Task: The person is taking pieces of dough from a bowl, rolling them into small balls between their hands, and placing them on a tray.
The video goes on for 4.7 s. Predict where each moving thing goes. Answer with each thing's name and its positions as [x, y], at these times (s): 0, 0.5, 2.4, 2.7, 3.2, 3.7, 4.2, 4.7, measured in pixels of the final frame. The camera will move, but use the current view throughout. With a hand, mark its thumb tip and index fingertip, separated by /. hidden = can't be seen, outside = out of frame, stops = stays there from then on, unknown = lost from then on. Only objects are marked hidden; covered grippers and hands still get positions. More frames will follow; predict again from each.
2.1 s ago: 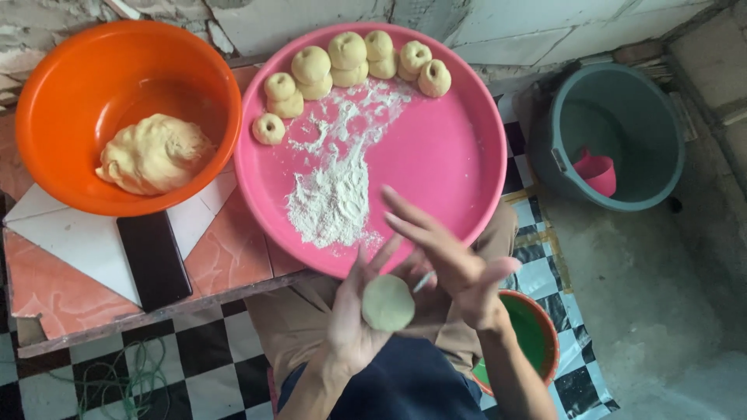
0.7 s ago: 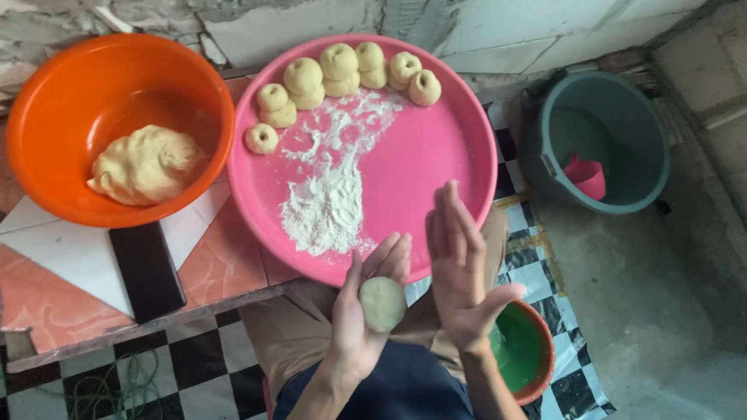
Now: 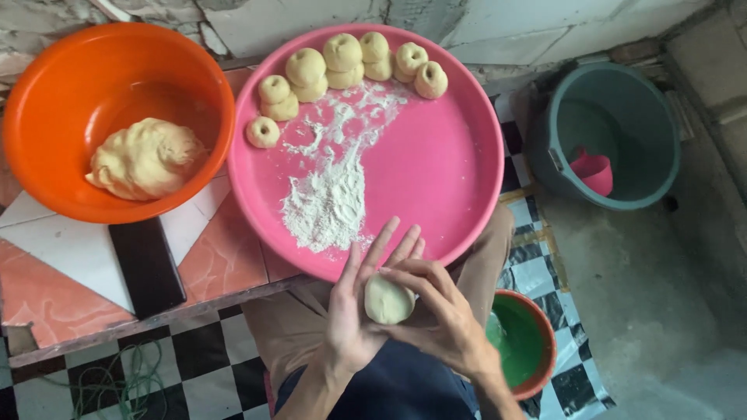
small pale dough piece: [389, 299] [393, 308] [425, 289] [365, 279] [350, 297] [363, 292] [371, 296] [357, 288]
left hand: [351, 248]/[396, 220] [357, 253]/[410, 228] [411, 246]/[443, 233] [353, 240]/[382, 222] [319, 256]/[358, 226] [340, 247]/[372, 218] [344, 249]/[389, 226] [318, 254]/[345, 214]
right hand: [382, 334]/[388, 274] [461, 229]/[462, 206] unknown

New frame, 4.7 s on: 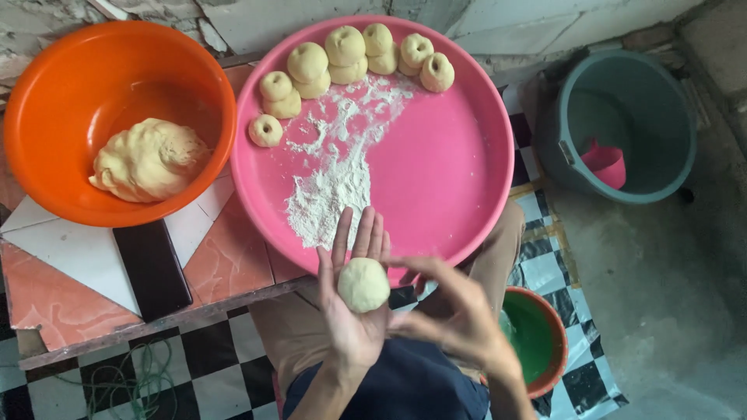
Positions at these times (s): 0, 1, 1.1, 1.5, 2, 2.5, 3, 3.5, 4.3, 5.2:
small pale dough piece: [363, 285] [374, 275] [386, 275] [373, 284] [386, 284] [374, 284] [377, 287] [380, 291] [397, 303] [386, 288]
left hand: [322, 251]/[348, 209] [331, 248]/[363, 212] [337, 252]/[370, 213] [341, 244]/[385, 216] [354, 243]/[407, 226] [340, 250]/[385, 216] [361, 270]/[400, 233] [354, 246]/[391, 219] [373, 250]/[412, 232] [351, 248]/[394, 223]
right hand: [391, 326]/[397, 261] [387, 312]/[394, 251] [389, 309]/[400, 254] [484, 296]/[439, 233] [425, 294]/[435, 222] [380, 301]/[394, 260] [357, 328]/[345, 249] [373, 303]/[375, 221] [455, 308]/[380, 218] [464, 307]/[434, 233]

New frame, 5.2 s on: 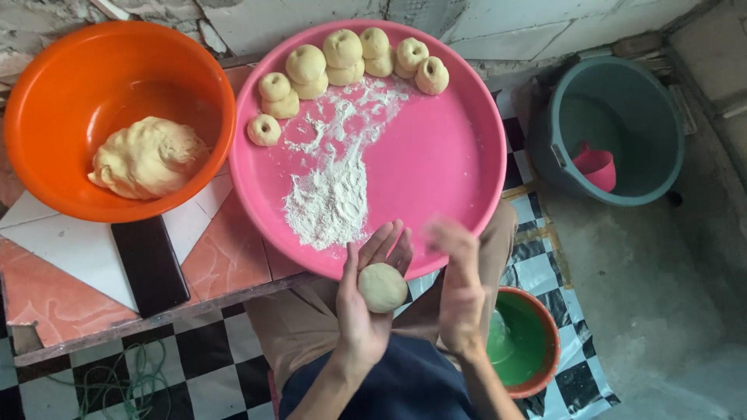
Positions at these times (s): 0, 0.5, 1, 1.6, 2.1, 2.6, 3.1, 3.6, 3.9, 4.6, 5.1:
small pale dough piece: [382, 287] [374, 287] [366, 280] [382, 294] [366, 287] [365, 291] [365, 275] [370, 281] [375, 283] [396, 335] [381, 292]
left hand: [348, 247]/[390, 223] [342, 248]/[382, 225] [335, 241]/[372, 213] [367, 247]/[402, 246] [330, 248]/[369, 210] [332, 255]/[367, 209] [319, 240]/[353, 199] [331, 249]/[371, 211] [340, 243]/[379, 213] [390, 272]/[431, 290] [369, 264]/[395, 229]
right hand: [458, 303]/[429, 232] [415, 288]/[412, 224] [409, 286]/[404, 264] [402, 322]/[395, 229] [379, 315]/[372, 266] [332, 365]/[321, 258] [405, 293]/[408, 243] [379, 286]/[384, 266] [481, 262]/[425, 225] [417, 314]/[329, 281] [393, 333]/[373, 241]

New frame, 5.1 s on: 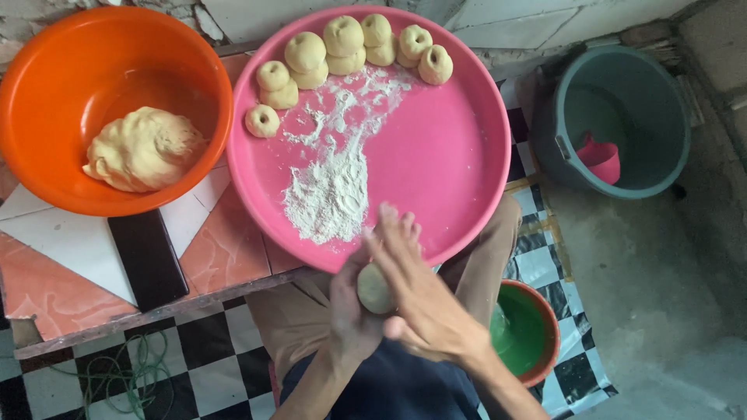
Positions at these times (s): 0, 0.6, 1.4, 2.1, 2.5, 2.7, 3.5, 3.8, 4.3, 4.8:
small pale dough piece: [378, 288] [367, 275] [330, 293] [301, 289] [311, 279] [327, 274] [337, 286] [343, 279] [320, 276] [326, 279]
left hand: [366, 258]/[393, 223] [328, 239]/[365, 206] [314, 262]/[334, 229] [272, 261]/[296, 238] [280, 249]/[307, 227] [296, 244]/[328, 222] [325, 252]/[360, 244] [334, 247]/[361, 248] [293, 240]/[317, 230] [299, 249]/[333, 243]
right hand: [390, 331]/[370, 236] [423, 273]/[401, 262] [295, 162]/[285, 150] [359, 218]/[350, 196] [382, 214]/[372, 210] [361, 282]/[337, 277] [343, 298]/[347, 297] [349, 290]/[361, 295] [358, 214]/[351, 199] [364, 288]/[350, 285]

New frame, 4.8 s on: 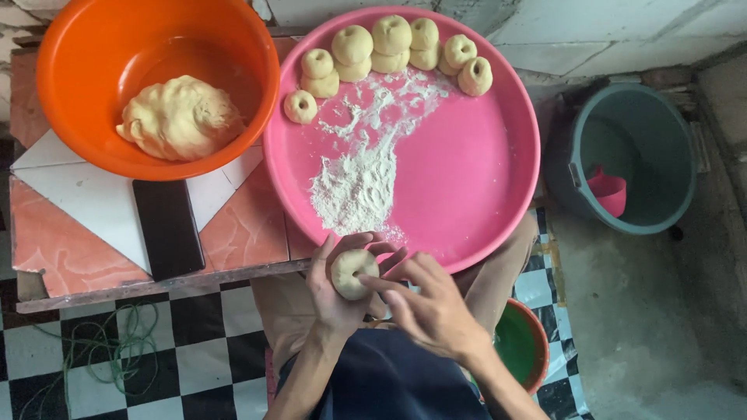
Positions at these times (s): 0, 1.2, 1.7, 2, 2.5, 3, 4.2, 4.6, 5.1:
small pale dough piece: [355, 273] [357, 279] [361, 282] [371, 275] [366, 282] [369, 275] [353, 272] [359, 277] [364, 268]
left hand: [328, 239]/[365, 238] [343, 242]/[377, 249] [349, 241]/[381, 251] [354, 243]/[393, 235] [350, 242]/[390, 247] [352, 235]/[382, 253] [330, 228]/[371, 239] [350, 224]/[370, 257] [342, 236]/[368, 243]
right hand: [395, 287]/[379, 282] [362, 303]/[360, 299] [359, 303]/[365, 295] [367, 307]/[376, 279] [359, 326]/[373, 288] [363, 300]/[375, 289] [359, 306]/[365, 282] [352, 314]/[371, 285] [357, 293]/[371, 270]

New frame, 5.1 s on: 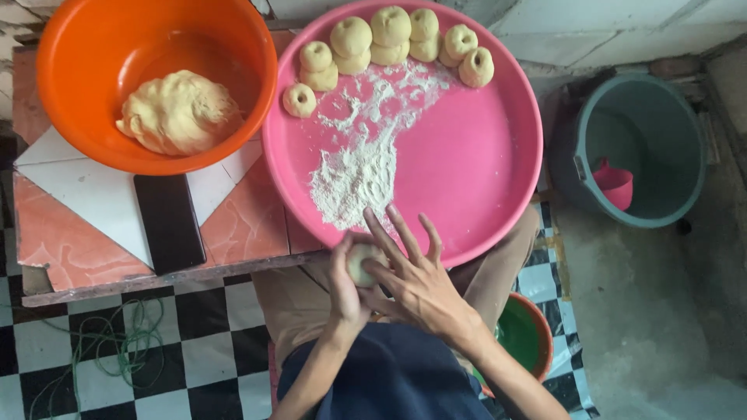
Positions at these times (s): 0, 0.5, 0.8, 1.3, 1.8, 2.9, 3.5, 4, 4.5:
small pale dough piece: [365, 264] [366, 278] [366, 272] [361, 269] [348, 267] [362, 268] [347, 266] stops
left hand: [343, 231]/[370, 239] [342, 229]/[380, 267] [347, 230]/[378, 257] [342, 245]/[368, 253] [321, 234]/[353, 230] [349, 226]/[369, 247] [328, 230]/[362, 249] [325, 230]/[353, 241] [328, 230]/[361, 240]
right hand: [359, 288]/[372, 266] [364, 307]/[382, 284] [357, 311]/[377, 278] [355, 291]/[360, 282] [383, 208]/[389, 172] [392, 280]/[371, 273] [344, 312]/[362, 274] [378, 209]/[386, 178] [359, 297]/[366, 269]

